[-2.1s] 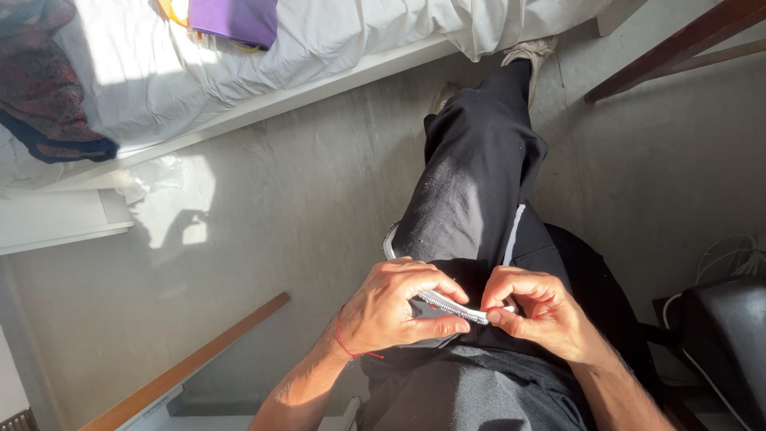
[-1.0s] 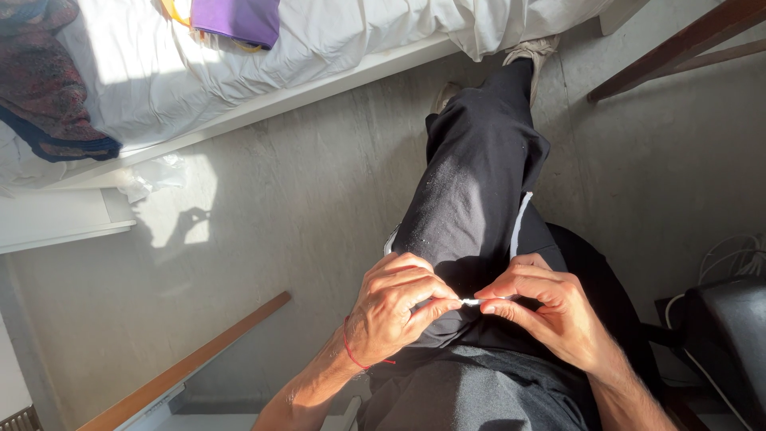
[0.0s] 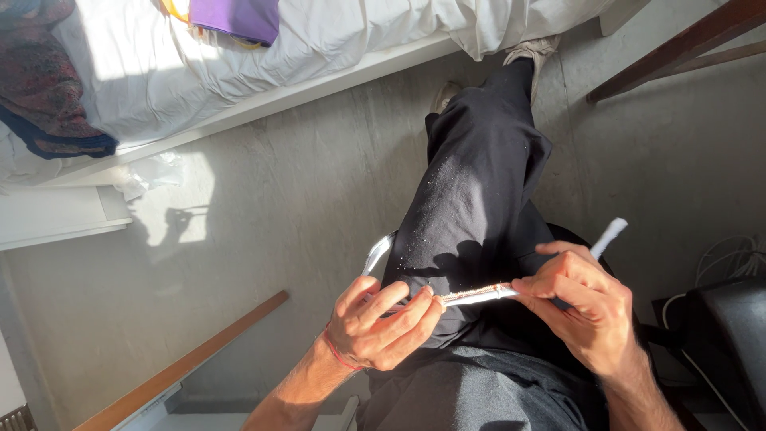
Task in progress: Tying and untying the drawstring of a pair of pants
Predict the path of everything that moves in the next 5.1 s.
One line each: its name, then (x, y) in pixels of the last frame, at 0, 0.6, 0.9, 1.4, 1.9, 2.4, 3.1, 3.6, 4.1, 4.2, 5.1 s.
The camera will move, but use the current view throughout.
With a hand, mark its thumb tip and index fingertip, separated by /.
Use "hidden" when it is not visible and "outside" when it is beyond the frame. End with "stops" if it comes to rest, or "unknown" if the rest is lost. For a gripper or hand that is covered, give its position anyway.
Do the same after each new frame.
white drawstring: (467, 297) (462, 320) (469, 311) (460, 325) (451, 328) (448, 327) (466, 331) (461, 315) (458, 312) (457, 308) (461, 286)
left hand: (429, 293)/(434, 301) (410, 313)/(426, 328) (466, 309)/(455, 309) (467, 329)/(456, 324) (469, 339)/(463, 336) (468, 356)/(436, 315) (463, 328)/(453, 318) (428, 299)/(442, 319) (417, 298)/(432, 315) (414, 296)/(425, 316) (455, 291)/(440, 287)
right hand: (513, 295)/(527, 297) (533, 314)/(527, 304) (480, 326)/(472, 311) (477, 336)/(473, 335) (472, 342)/(472, 325) (473, 346)/(463, 340) (471, 334)/(470, 313) (481, 326)/(474, 321) (494, 320)/(484, 308) (501, 316)/(490, 306) (488, 308)/(476, 282)

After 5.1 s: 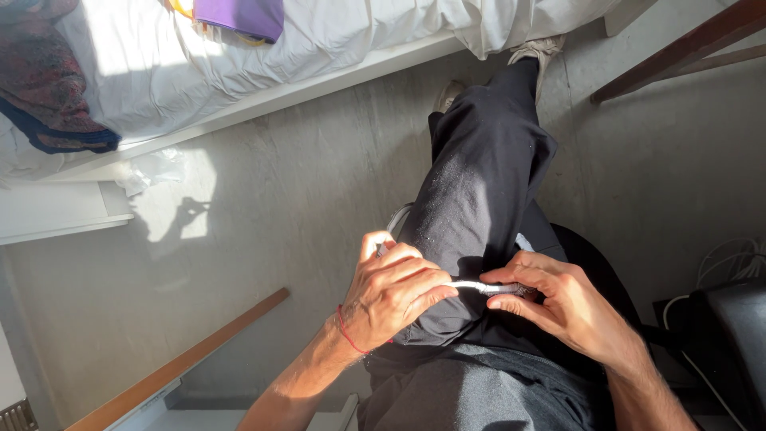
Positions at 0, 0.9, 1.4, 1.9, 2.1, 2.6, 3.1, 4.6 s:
white drawstring: (464, 284) (445, 273) (431, 258) (439, 248) (446, 246) (468, 275) (462, 302) (461, 319)
left hand: (459, 288)/(443, 285) (415, 269)/(403, 280) (383, 252)/(376, 267) (362, 248)/(351, 265) (364, 248)/(353, 263) (456, 278)/(440, 284) (448, 301)/(443, 299) (470, 328)/(463, 323)
right hand: (491, 306)/(479, 279) (519, 282)/(510, 271) (546, 260)/(520, 246) (578, 243)/(579, 228) (599, 232)/(595, 213) (578, 205)/(570, 194) (479, 305)/(472, 305) (477, 319)/(482, 310)

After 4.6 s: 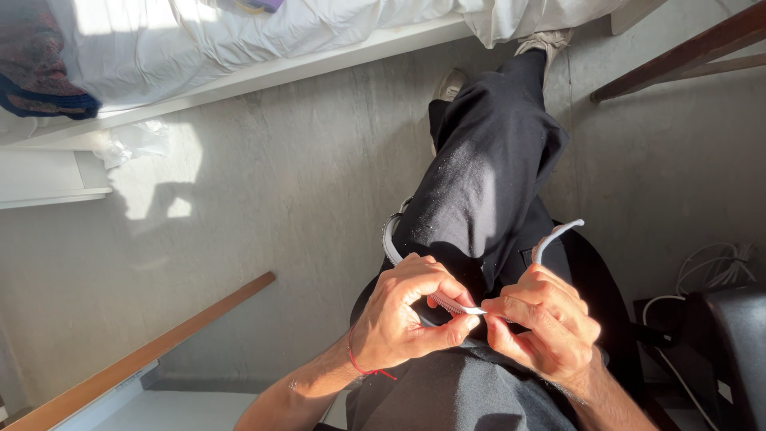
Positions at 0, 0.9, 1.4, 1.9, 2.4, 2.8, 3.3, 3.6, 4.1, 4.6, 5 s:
white drawstring: (467, 310) (469, 320) (470, 327) (471, 322) (474, 331) (476, 324) (471, 318) (467, 319) (469, 324) (478, 317) (479, 322)
right hand: (484, 311)/(488, 302) (480, 325)/(491, 312) (485, 334)/(481, 327) (486, 323)/(484, 318) (480, 329)/(488, 318) (478, 323)/(478, 314) (485, 312)/(490, 321) (494, 312)/(489, 320) (492, 319)/(488, 328) (492, 324)/(486, 315) (494, 338)/(490, 324)

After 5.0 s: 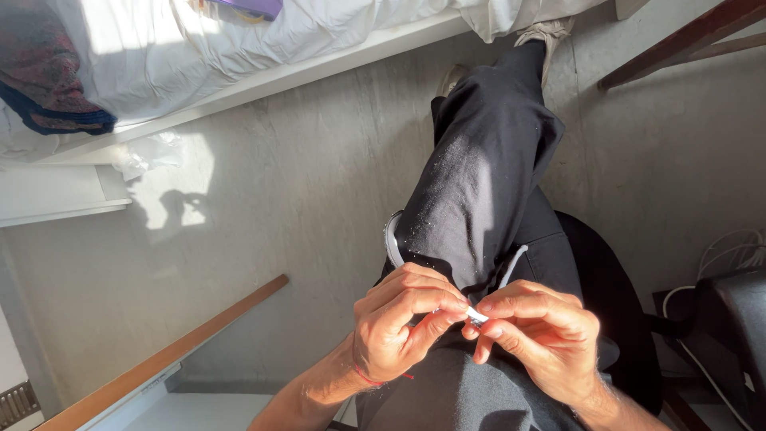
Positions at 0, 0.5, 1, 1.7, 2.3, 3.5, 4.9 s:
white drawstring: (474, 315) (478, 322) (484, 328) (483, 325) (471, 331) (465, 334) (465, 345)
left hand: (454, 311)/(459, 308) (459, 311)/(467, 310) (465, 322)/(472, 321) (472, 326)/(471, 323) (467, 333)/(450, 303) (483, 359)/(469, 315) (477, 353)/(486, 325)
right hand: (491, 330)/(486, 317) (487, 339)/(489, 328) (491, 336)/(495, 319) (493, 336)/(494, 315) (497, 339)/(489, 329) (482, 338)/(473, 333) (475, 346)/(472, 333)

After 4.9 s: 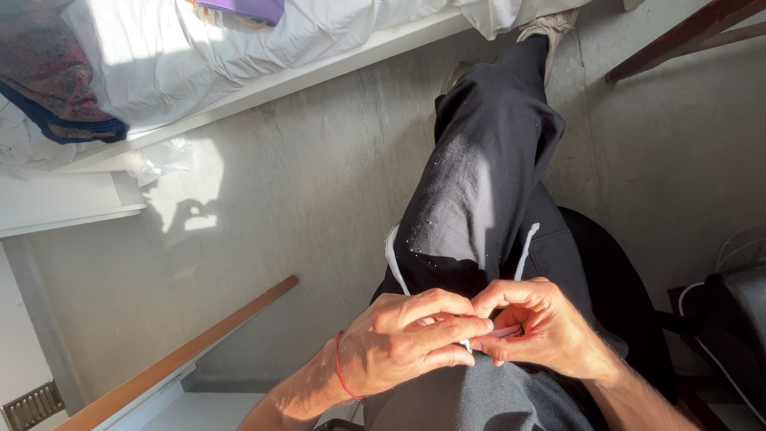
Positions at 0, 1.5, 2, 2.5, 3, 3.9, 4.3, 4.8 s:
white drawstring: (464, 344) (461, 302) (450, 289) (446, 304) (430, 283) (396, 254) (389, 249) (385, 246)
left hand: (476, 352)/(484, 324) (426, 292)/(428, 297) (400, 280)/(410, 291) (396, 296)/(403, 305) (369, 298)/(374, 299) (310, 267)/(311, 273) (275, 245)/(280, 250) (275, 230)/(284, 232)
right hand: (475, 344)/(472, 332) (506, 313)/(498, 302) (495, 300)/(472, 286) (474, 306)/(451, 309) (495, 285)/(484, 289) (539, 269)/(535, 259) (563, 265)/(568, 254) (556, 272)/(565, 257)

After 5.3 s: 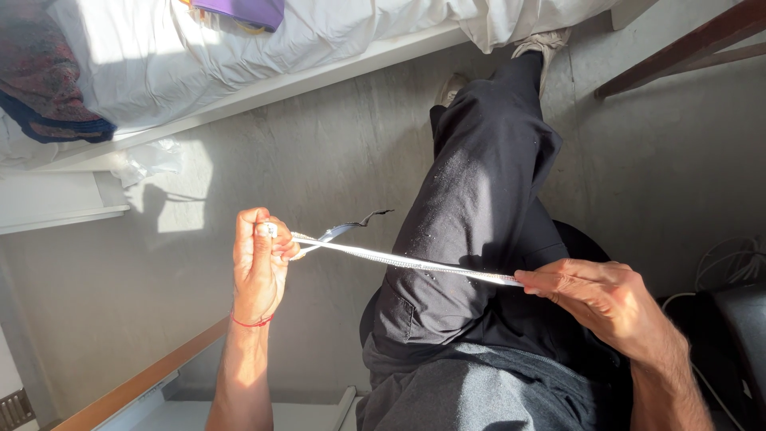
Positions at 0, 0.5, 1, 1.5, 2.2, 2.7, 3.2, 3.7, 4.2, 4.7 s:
white drawstring: (377, 256) (457, 286) (492, 291) (500, 302) (493, 306) (499, 319) (503, 305) (493, 296) (479, 244) (460, 261)
left hand: (265, 226)/(273, 228) (479, 309)/(463, 262) (486, 293)/(467, 302) (485, 297)/(457, 323) (485, 311)/(459, 323) (491, 324)/(457, 332) (498, 306)/(463, 315) (486, 301)/(464, 294) (420, 247)/(444, 230) (448, 260)/(452, 258)
right hand: (542, 300)/(523, 279) (488, 295)/(487, 281) (504, 299)/(528, 289) (535, 281)/(526, 298) (505, 298)/(508, 307) (520, 303)/(520, 317) (524, 289)/(513, 305) (507, 286)/(491, 282) (670, 238)/(670, 215) (456, 281)/(454, 249)

